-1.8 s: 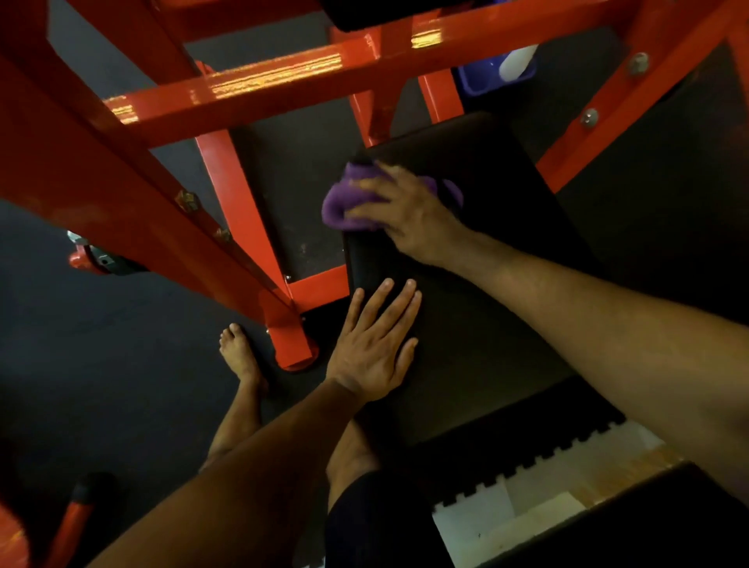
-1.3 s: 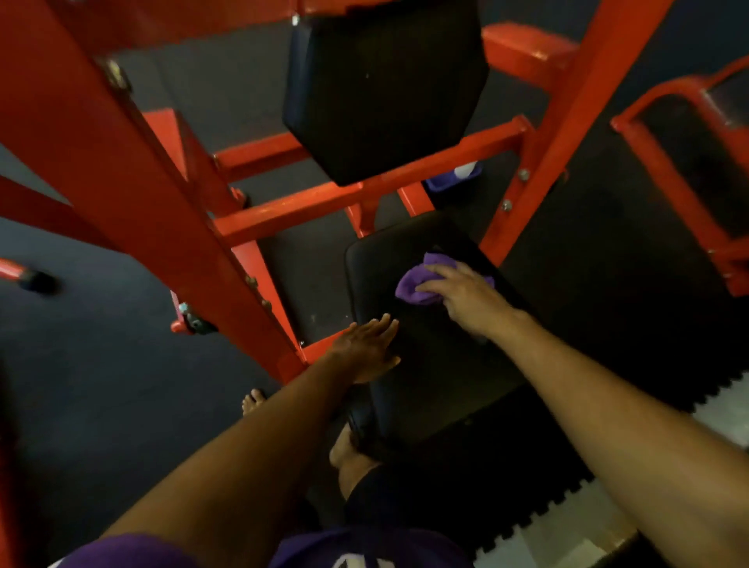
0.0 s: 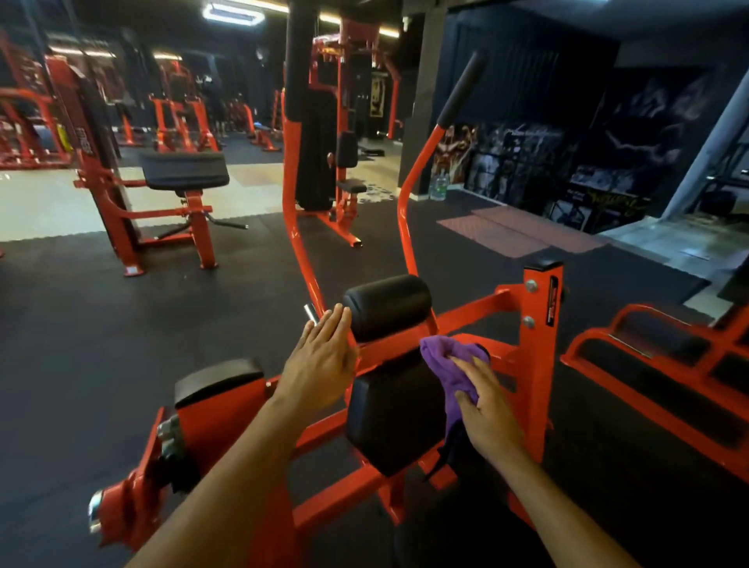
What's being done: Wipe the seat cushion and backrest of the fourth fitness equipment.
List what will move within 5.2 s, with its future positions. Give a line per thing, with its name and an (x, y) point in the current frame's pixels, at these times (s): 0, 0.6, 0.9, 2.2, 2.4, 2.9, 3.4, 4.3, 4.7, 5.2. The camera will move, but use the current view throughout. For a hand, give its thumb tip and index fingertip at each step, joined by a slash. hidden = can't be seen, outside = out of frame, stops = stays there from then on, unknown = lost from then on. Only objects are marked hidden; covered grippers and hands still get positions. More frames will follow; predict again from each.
purple cleaning cloth: (452, 372) (416, 287) (390, 294) (386, 277) (388, 281) (399, 283) (399, 279) (379, 276) (394, 280) (359, 285)
left hand: (354, 345)/(346, 306) (369, 316)/(359, 292) (374, 315)/(360, 292) (379, 308)/(366, 291) (383, 315)/(370, 294) (377, 304)/(364, 288) (379, 309)/(364, 291) (378, 314)/(361, 293) (380, 315)/(362, 293) (359, 324)/(347, 299)
right hand: (457, 390)/(445, 355) (412, 305)/(413, 280) (388, 311)/(385, 289) (384, 274)/(386, 276) (378, 272)/(386, 279) (399, 296)/(398, 280) (399, 292)/(398, 276) (375, 273)/(381, 275) (394, 294)/(395, 280) (358, 287)/(359, 273)

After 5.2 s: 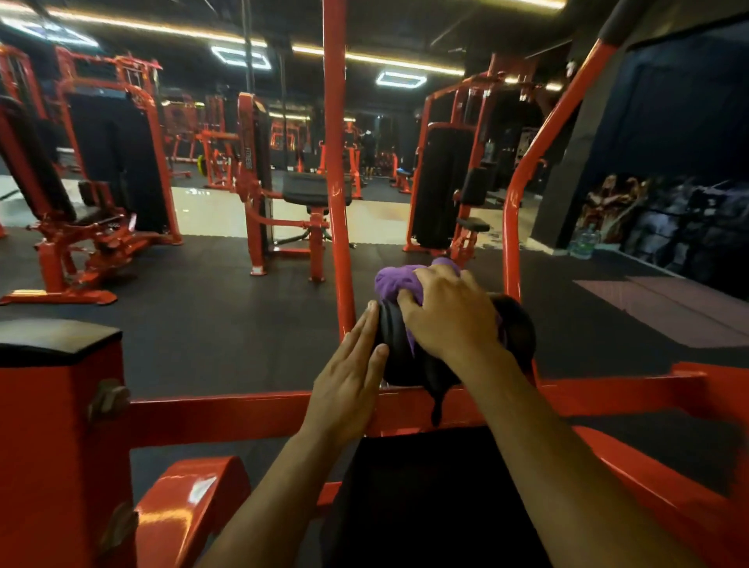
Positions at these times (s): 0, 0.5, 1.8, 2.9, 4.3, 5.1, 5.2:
purple cleaning cloth: (405, 285) (395, 285) (378, 283) (383, 274) (440, 435) (598, 517) (597, 515)
left hand: (383, 345)/(377, 301) (381, 341)/(376, 302) (378, 337)/(371, 301) (375, 336)/(368, 303) (396, 535)/(409, 487) outside/(493, 518) outside/(492, 517)
right hand: (400, 285)/(412, 269) (393, 293)/(404, 279) (382, 274)/(392, 272) (386, 277)/(393, 267) (457, 449)/(439, 415) (581, 490)/(579, 484) (572, 473)/(567, 468)

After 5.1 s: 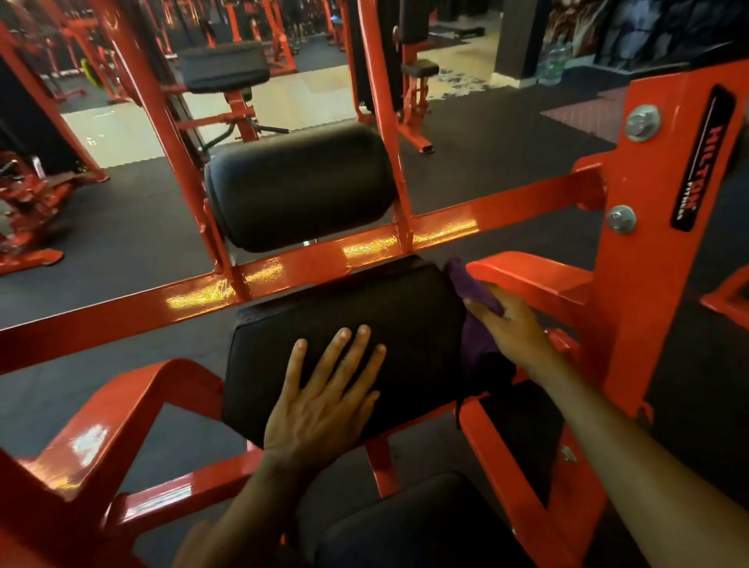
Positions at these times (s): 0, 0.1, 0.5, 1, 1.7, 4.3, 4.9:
purple cleaning cloth: (475, 319) (474, 318) (492, 348) (461, 397) (317, 294) (242, 364) (243, 319)
left hand: (369, 388)/(372, 343) (369, 388)/(370, 343) (369, 389)/(373, 345) (368, 388)/(371, 343) (167, 397)/(150, 342) (13, 551)/outside (159, 457)/(110, 414)
right hand: (460, 301)/(460, 297) (453, 289)/(450, 286) (486, 327)/(485, 316) (467, 371)/(464, 354) (326, 326)/(298, 282) (233, 454)/(240, 437) (257, 353)/(228, 319)

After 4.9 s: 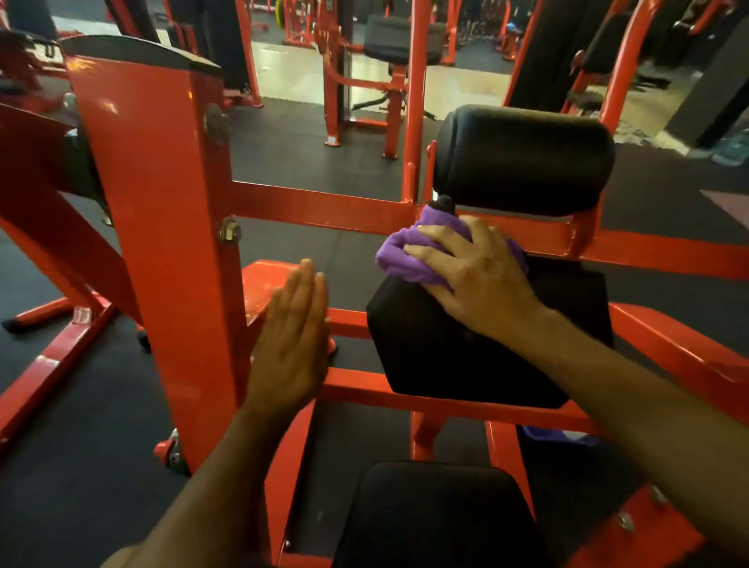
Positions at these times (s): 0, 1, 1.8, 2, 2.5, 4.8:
purple cleaning cloth: (428, 248) (591, 304) (566, 347) (570, 392) (489, 357) (248, 426)
left hand: (325, 324)/(322, 272) (462, 317)/(473, 275) (451, 321)/(457, 280) (446, 323)/(449, 281) (418, 326)/(414, 279) (147, 385)/(159, 336)
right hand: (426, 280)/(416, 243) (574, 305)/(598, 267) (554, 376)/(551, 335) (571, 406)/(568, 367) (484, 386)/(473, 348) (242, 424)/(233, 420)

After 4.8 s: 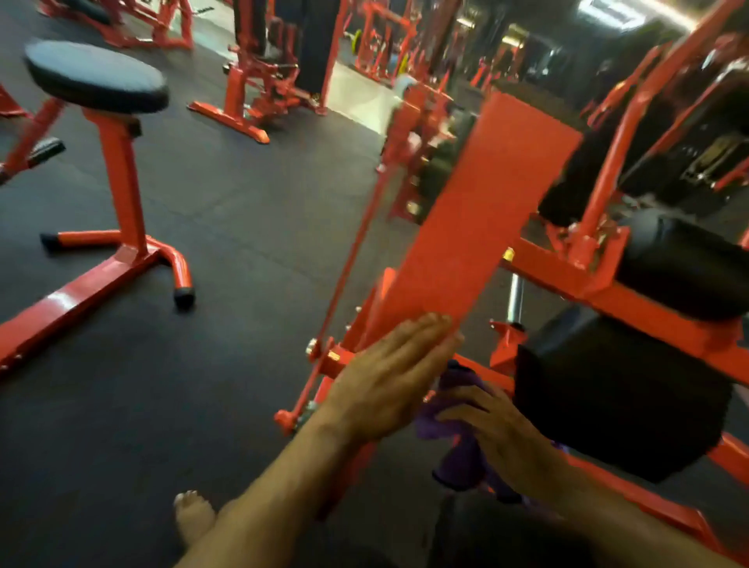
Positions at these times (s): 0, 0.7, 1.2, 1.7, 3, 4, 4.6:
purple cleaning cloth: (459, 424) (505, 410) outside hidden outside outside outside
left hand: (417, 362)/(443, 324) (453, 348)/(493, 312) outside outside outside outside outside
right hand: (464, 421)/(429, 414) (515, 441)/(490, 370) outside unknown

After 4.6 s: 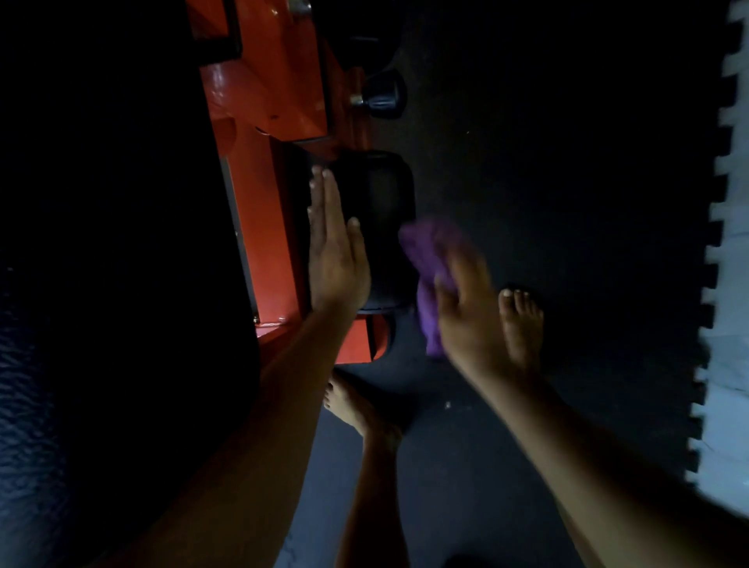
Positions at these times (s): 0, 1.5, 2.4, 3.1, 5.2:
purple cleaning cloth: (431, 267) (431, 233) outside outside outside
left hand: (353, 215)/(328, 179) (379, 221)/(367, 177) unknown
right hand: (433, 266)/(439, 229) (410, 185)/(394, 202) outside outside outside

